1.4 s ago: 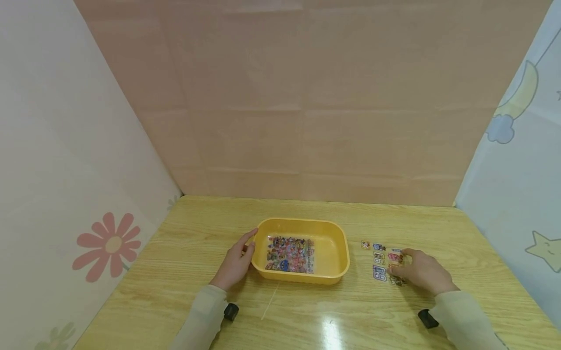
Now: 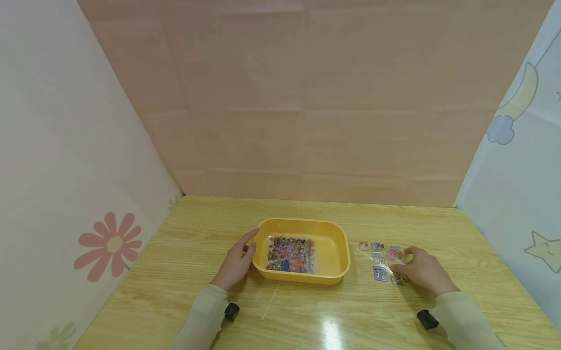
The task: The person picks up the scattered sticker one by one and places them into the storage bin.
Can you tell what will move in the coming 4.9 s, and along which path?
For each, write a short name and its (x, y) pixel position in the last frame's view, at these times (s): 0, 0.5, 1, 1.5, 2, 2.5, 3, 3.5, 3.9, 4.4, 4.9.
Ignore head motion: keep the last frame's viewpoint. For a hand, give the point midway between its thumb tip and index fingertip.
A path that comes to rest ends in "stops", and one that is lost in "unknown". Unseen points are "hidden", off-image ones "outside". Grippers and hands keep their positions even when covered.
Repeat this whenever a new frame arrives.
clear cartoon sticker sheet: (381, 262) (381, 264) (380, 263) (380, 260) (381, 256) (383, 250) (381, 245) (377, 242) (370, 240) (357, 238) (348, 236)
right hand: (404, 262) (408, 262) (409, 260) (412, 257) (414, 253) (415, 249) (413, 242) (409, 242) (400, 240) (385, 236) (374, 234)

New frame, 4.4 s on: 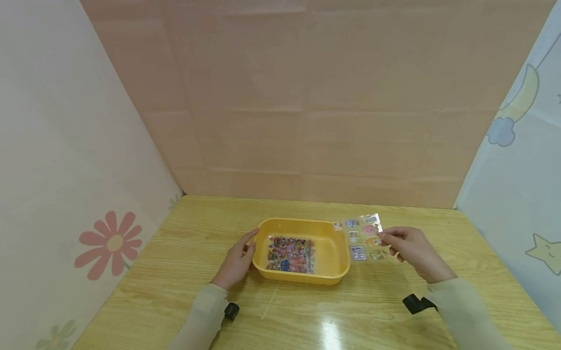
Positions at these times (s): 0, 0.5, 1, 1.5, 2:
clear cartoon sticker sheet: (358, 238) (348, 237) (338, 236) (328, 240) (321, 245)
right hand: (385, 237) (374, 235) (364, 234) (353, 235) (341, 240)

